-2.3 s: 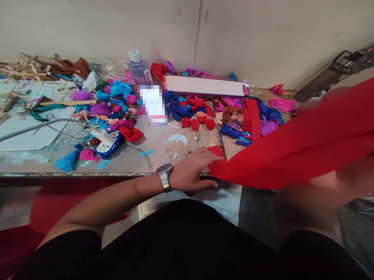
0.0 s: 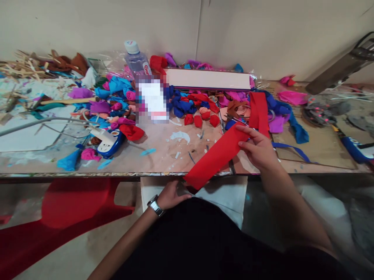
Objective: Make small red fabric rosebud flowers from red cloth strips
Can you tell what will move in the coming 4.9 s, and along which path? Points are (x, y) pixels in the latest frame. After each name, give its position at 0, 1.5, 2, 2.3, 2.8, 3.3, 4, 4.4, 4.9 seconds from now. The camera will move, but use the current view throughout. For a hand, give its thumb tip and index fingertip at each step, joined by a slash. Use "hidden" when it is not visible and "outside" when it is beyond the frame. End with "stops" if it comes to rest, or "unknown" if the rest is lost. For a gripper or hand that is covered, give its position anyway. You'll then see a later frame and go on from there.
long red fabric strip: (205, 170) (140, 158) (146, 150) (150, 151) (148, 152) (146, 157) (145, 162) (140, 159) (133, 154)
left hand: (191, 196)/(186, 180) (74, 168)/(72, 169) (83, 159)/(78, 158) (92, 153)/(81, 147) (88, 151)/(72, 142) (86, 156)/(75, 149) (189, 171)/(191, 155) (198, 168)/(199, 147) (195, 160)/(195, 143)
right hand: (236, 143)/(237, 128) (224, 154)/(219, 145) (222, 155)/(221, 139) (221, 157)/(219, 143) (211, 165)/(208, 149) (211, 165)/(208, 153) (212, 156)/(208, 149) (210, 147)/(204, 143) (204, 136)/(202, 137)

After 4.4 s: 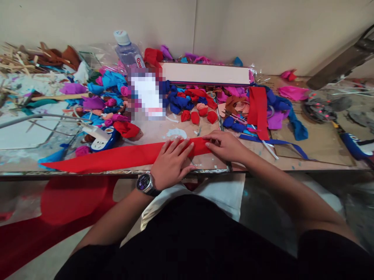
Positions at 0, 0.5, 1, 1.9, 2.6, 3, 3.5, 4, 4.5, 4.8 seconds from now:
long red fabric strip: (134, 156) (128, 152) (136, 146) (146, 142) (144, 142) (141, 144) (144, 143) stops
left hand: (195, 166)/(195, 144) (191, 157)/(192, 140) (200, 144)/(195, 132) (208, 153)/(205, 133) (208, 153)/(205, 133) stops
right hand: (207, 144)/(201, 140) (201, 133)/(199, 134) (205, 131)/(201, 130) (206, 129)/(204, 129) (205, 129)/(204, 130) (208, 128)/(204, 129) (207, 129)/(203, 129) (207, 130)/(203, 131) (209, 129)/(204, 129) (212, 130)/(205, 130)

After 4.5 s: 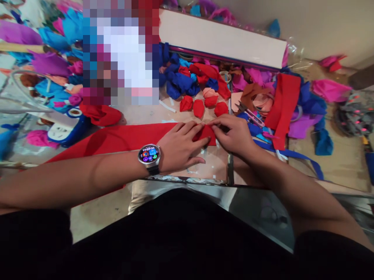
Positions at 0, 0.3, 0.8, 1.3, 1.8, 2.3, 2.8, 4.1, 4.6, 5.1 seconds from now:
right hand: (214, 127)/(208, 127) (219, 129)/(209, 128) (217, 131)/(205, 133) stops

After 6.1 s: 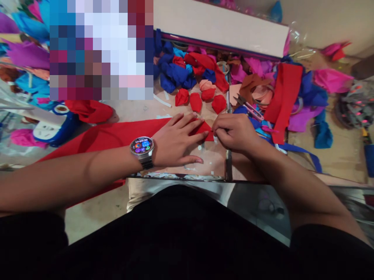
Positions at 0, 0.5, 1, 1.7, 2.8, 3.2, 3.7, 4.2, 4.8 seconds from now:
long red fabric strip: (123, 135) (121, 134) (121, 136) (117, 137) (116, 138) (121, 138) stops
left hand: (202, 162)/(208, 134) (202, 163)/(210, 134) (203, 161)/(208, 132) (204, 159)/(207, 139) (202, 153)/(213, 144) (201, 146)/(209, 131) (199, 135)/(202, 115) (202, 142)/(198, 130) (202, 146)/(204, 132)
right hand: (217, 129)/(213, 136) (214, 122)/(208, 121) (206, 127)/(204, 122) (205, 131)/(203, 126) (203, 142)/(195, 127) (206, 132)/(204, 115) (209, 129)/(207, 113) (214, 121)/(210, 119) (218, 112)/(213, 109)

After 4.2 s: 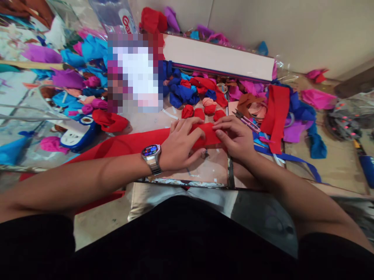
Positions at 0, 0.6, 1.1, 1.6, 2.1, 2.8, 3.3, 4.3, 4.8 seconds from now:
left hand: (206, 150)/(202, 139) (206, 153)/(207, 141) (200, 151)/(203, 147) (200, 141)/(202, 142) (202, 150)/(204, 143) (204, 158)/(207, 144) stops
right hand: (216, 132)/(213, 130) (219, 124)/(214, 122) (212, 132)/(210, 127) (217, 132)/(207, 128) (208, 140)/(206, 130) (214, 133)/(208, 133) (213, 137)/(206, 137) (212, 140)/(205, 139) (212, 141)/(205, 139)

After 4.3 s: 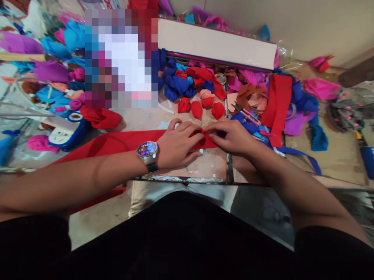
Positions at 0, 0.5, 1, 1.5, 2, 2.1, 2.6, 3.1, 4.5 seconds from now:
left hand: (201, 152)/(203, 140) (201, 152)/(203, 139) (200, 150)/(202, 138) (200, 149)/(201, 141) (201, 151)/(202, 141) (200, 151)/(202, 141) (199, 151)/(202, 140) (201, 150)/(205, 131) (200, 151)/(206, 132)
right hand: (210, 135)/(203, 134) (210, 135)/(203, 134) (210, 135)/(202, 136) (210, 135)/(202, 134) (210, 136)/(202, 134) (210, 136)/(202, 134) (210, 137)/(201, 136) (211, 136)/(201, 135) (218, 138)/(210, 143)

